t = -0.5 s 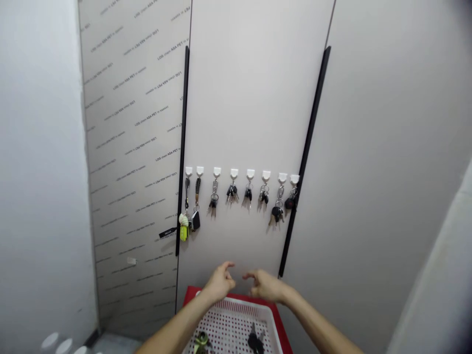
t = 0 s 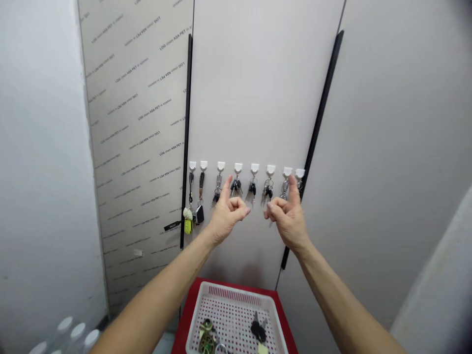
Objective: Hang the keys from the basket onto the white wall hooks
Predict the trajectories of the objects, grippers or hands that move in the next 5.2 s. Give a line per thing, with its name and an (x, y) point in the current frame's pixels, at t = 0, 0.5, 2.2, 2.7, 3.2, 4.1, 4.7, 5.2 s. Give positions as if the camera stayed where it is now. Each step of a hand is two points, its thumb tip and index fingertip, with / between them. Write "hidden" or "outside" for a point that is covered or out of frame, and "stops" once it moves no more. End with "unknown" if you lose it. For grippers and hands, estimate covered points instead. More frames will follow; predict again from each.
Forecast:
black-headed keys on a small ring: (296, 196) (296, 196) (300, 180) (281, 192) (289, 194) (282, 188) (279, 190) (276, 192)
bunch of black and silver keys with metal clasp: (285, 192) (285, 192) hidden hidden hidden (316, 193) (304, 176) (292, 171)
left hand: (250, 209)/(230, 176) (254, 220)/(248, 207) unknown
right hand: (271, 203)/(293, 177) (298, 203)/(302, 195) (296, 176)/(293, 180) (287, 189)/(277, 193) (293, 186)/(283, 190) (280, 189)/(274, 183) (282, 174)/(276, 174) (273, 185)/(269, 178)

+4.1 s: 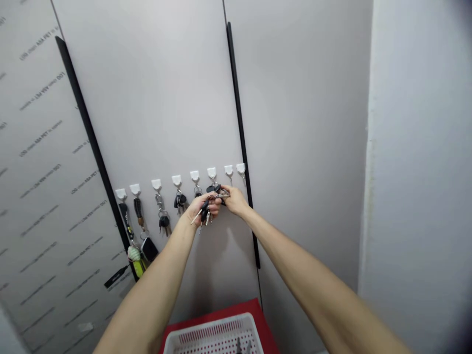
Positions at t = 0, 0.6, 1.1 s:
bunch of black and silver keys with metal clasp: (205, 210) (203, 189) (202, 182)
left hand: (213, 193)/(214, 198) (211, 175)/(208, 177) (211, 170)/(206, 171)
right hand: (219, 194)/(213, 189) (211, 180)/(208, 180) (209, 193)/(207, 185)

